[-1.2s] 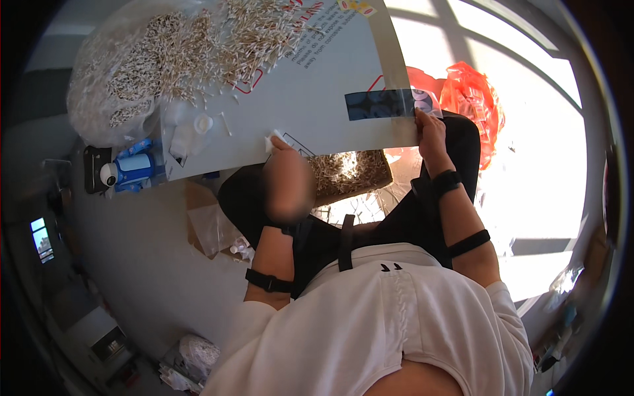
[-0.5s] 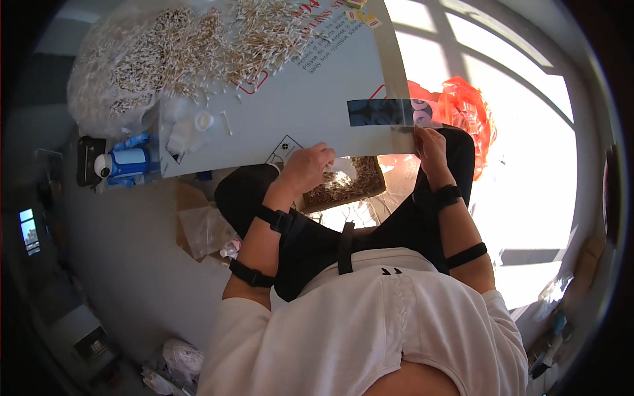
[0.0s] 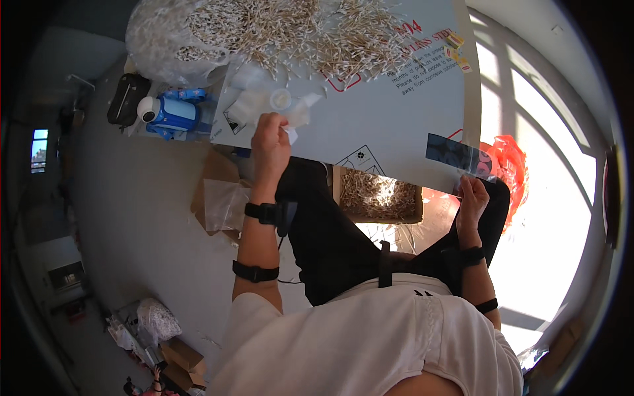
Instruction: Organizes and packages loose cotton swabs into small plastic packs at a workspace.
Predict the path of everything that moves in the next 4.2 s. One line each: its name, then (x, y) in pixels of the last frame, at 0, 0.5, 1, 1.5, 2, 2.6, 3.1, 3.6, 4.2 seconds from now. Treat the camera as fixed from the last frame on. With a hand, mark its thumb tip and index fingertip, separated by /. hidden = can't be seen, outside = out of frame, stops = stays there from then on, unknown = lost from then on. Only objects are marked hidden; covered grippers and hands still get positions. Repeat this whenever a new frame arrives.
crumpled white tissue: (289, 133) (219, 95) (218, 103) stops
small bunch of cotton swabs: hidden hidden hidden hidden hidden (352, 42) (402, 98) (402, 105) (402, 106)
left hand: (283, 130)/(286, 124) (216, 104)/(211, 97) (267, 79)/(268, 77) (341, 82)/(337, 58) (360, 64)/(362, 39) (356, 43)/(357, 33) (397, 115)/(401, 92) (398, 128)/(403, 97) (402, 120)/(399, 92)
right hand: (464, 176)/(461, 183) (445, 177)/(445, 185) (439, 180)/(441, 186) (439, 178)/(441, 186) (436, 179)/(437, 187) (433, 178)/(436, 188) (426, 149)/(436, 144) (408, 121)/(415, 93) (419, 117)/(420, 114)

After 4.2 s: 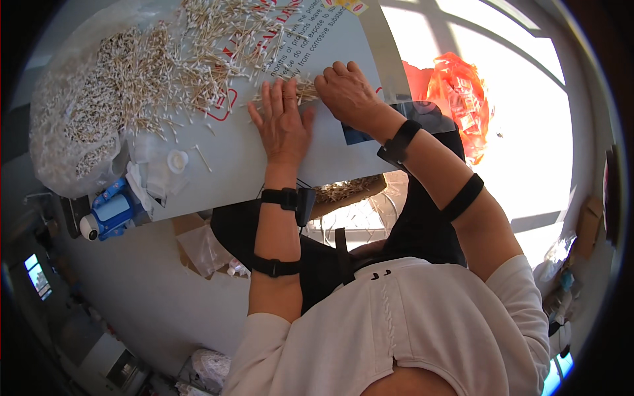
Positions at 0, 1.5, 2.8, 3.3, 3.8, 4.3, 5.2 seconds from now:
small bunch of cotton swabs: (302, 91) (316, 107) (323, 115) (321, 113) (322, 114) (323, 109) (326, 107)
left hand: (310, 106)/(291, 78) (293, 97)/(272, 71) (297, 124)/(290, 111) (291, 121)/(289, 109) (292, 135)/(291, 125) (297, 119)/(299, 115) (314, 168)/(314, 160)
right hand: (328, 93)/(328, 89) (343, 111)/(344, 100) (344, 110)/(349, 106) (349, 154)/(354, 149) (343, 139)/(345, 133) (344, 140)/(347, 139) (347, 138)/(352, 139)

